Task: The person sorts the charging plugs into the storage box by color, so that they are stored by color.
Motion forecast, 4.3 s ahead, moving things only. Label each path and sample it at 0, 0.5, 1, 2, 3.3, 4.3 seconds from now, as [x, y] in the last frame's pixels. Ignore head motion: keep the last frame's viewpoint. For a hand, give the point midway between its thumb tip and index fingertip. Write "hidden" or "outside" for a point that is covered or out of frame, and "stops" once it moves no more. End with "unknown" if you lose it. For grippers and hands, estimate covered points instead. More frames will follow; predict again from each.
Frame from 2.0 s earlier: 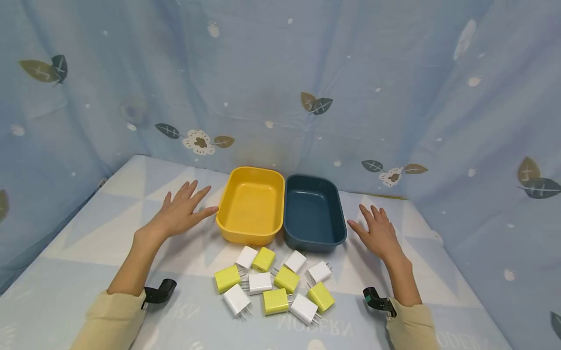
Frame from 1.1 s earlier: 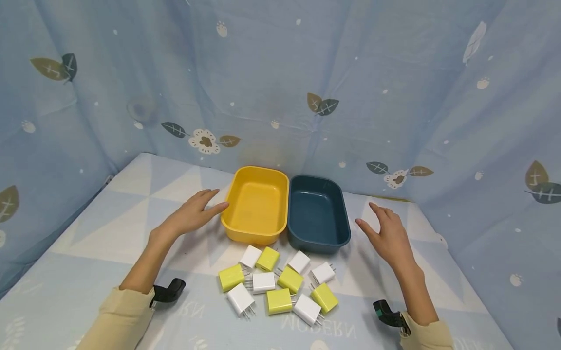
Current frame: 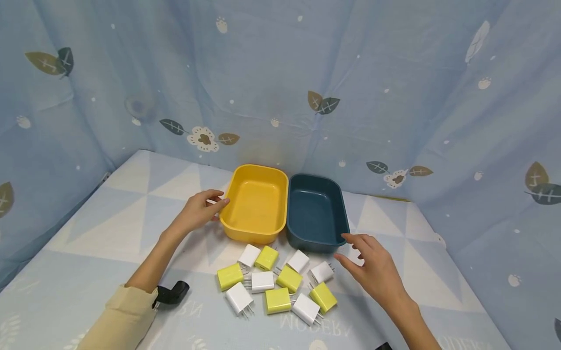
white charging plug: [322, 272] [322, 272] [320, 271] [321, 270] [310, 247] [262, 215]
right hand: [337, 250] [319, 268] [315, 270] [315, 269] [305, 254] [258, 223]

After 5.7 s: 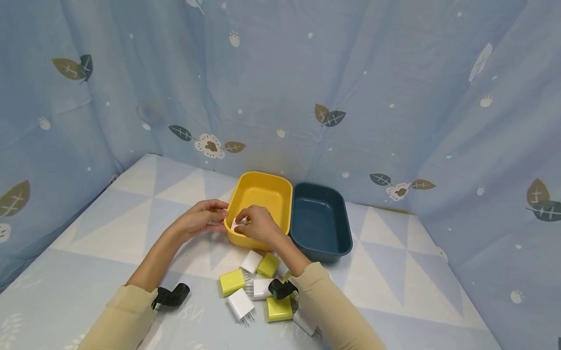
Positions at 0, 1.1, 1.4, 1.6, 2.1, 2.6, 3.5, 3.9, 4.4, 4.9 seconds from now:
right hand: [232, 227] [248, 221] [265, 229] [273, 239] [286, 260] [296, 271] [296, 272] [299, 274] [299, 276] [303, 278]

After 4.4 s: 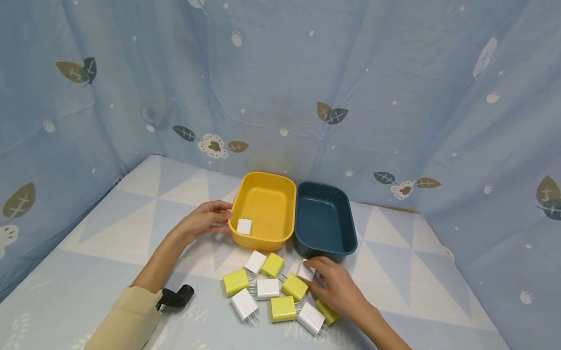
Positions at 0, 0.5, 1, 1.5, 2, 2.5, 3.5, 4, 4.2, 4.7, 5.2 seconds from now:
white charging plug: [306, 272] [310, 270] [311, 269] [306, 263] [292, 244] [278, 227] [261, 224] [258, 228] stops
right hand: [303, 276] [307, 278] [308, 278] [305, 272] [290, 252] [276, 234] [259, 229] [255, 235] [255, 234] [255, 230] [265, 239]

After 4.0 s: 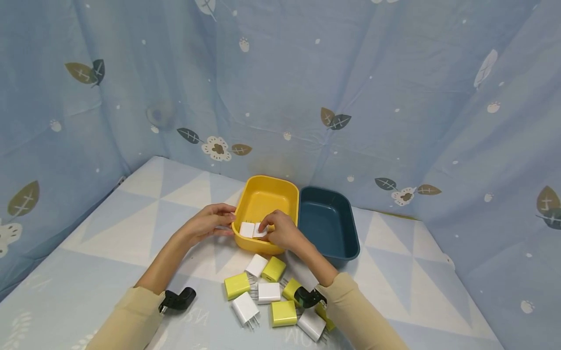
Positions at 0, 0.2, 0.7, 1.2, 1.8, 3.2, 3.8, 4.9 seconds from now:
right hand: [257, 237] [257, 237] [257, 233] [268, 242] [288, 265] [302, 337] [303, 332] [298, 316]

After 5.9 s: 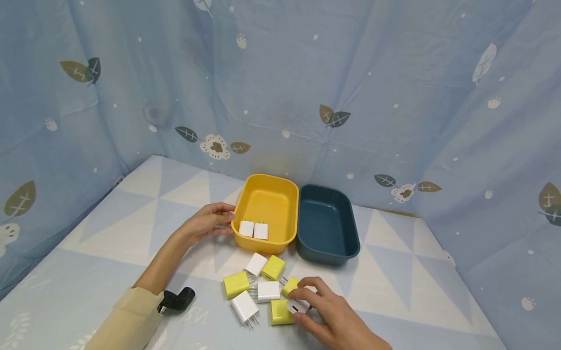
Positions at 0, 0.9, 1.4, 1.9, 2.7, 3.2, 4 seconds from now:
white charging plug: [298, 304] [301, 287] [301, 281] [300, 259] [288, 227] [277, 224] [273, 231]
right hand: [287, 309] [293, 305] [296, 293] [297, 270] [284, 234] [273, 231] [267, 239]

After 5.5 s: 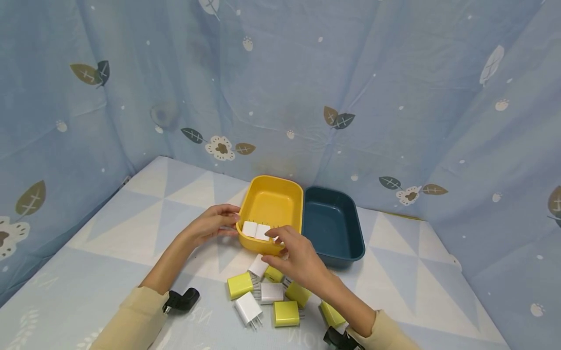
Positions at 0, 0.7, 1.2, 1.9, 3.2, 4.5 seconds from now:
white charging plug: [259, 265] [259, 265] [258, 267] [258, 265] [264, 260] [273, 223]
right hand: [261, 250] [256, 271] [255, 271] [253, 271] [259, 268] [270, 228]

